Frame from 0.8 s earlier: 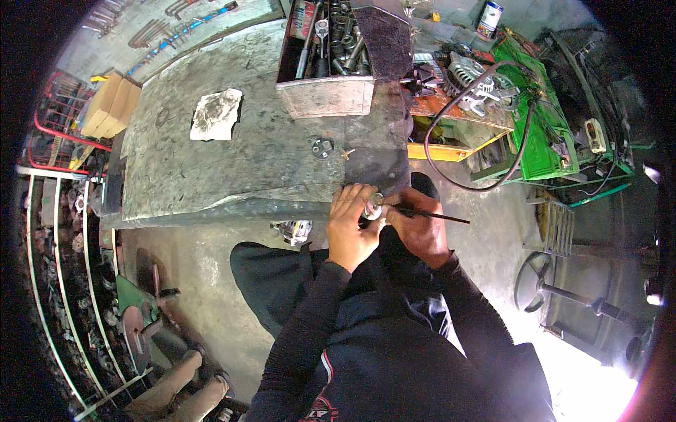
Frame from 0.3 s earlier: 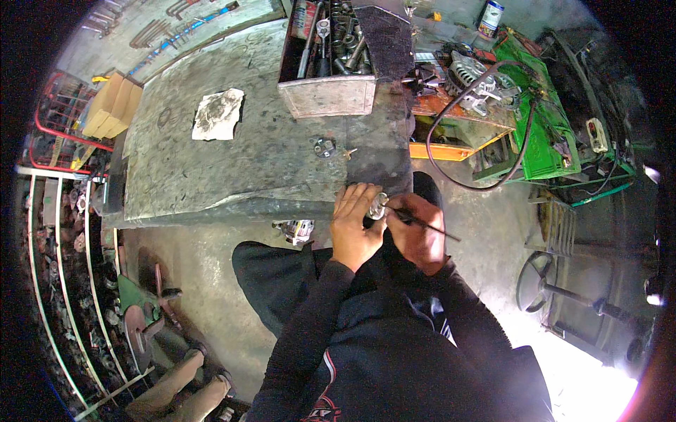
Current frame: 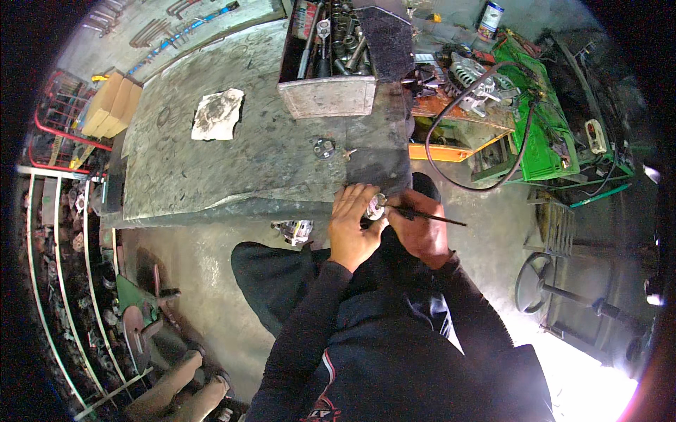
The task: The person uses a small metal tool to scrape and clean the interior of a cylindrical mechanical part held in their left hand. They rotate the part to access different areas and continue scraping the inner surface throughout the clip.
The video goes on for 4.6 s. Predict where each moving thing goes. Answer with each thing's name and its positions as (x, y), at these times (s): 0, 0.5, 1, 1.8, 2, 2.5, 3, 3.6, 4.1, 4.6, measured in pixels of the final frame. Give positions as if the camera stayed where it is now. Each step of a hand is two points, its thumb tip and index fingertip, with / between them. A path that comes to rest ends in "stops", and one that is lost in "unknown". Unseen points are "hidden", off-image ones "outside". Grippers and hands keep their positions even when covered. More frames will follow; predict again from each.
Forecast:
cylindrical metal part: (376, 207) (377, 206) (378, 205) (353, 200) (365, 220) (388, 322) (352, 243) (343, 246) (336, 250) (348, 205)
thin dark metal scraping tool: (426, 215) (426, 213) (424, 213) (473, 210) (481, 228) (473, 235) (467, 243) (463, 248) (461, 249) (437, 234)
left hand: (383, 215)/(375, 188) (383, 217)/(375, 189) (384, 216)/(376, 188) (372, 212)/(349, 183) (388, 242)/(362, 189) (387, 376)/(391, 276) (384, 266)/(353, 227) (378, 270)/(340, 229) (374, 281)/(324, 224) (365, 216)/(346, 187)
right hand: (387, 212)/(388, 205) (387, 216)/(389, 207) (389, 213)/(390, 205) (429, 201)/(429, 197) (446, 217)/(444, 213) (439, 226)/(438, 219) (432, 233)/(432, 225) (424, 239)/(425, 229) (424, 242)/(424, 234) (390, 223)/(392, 216)

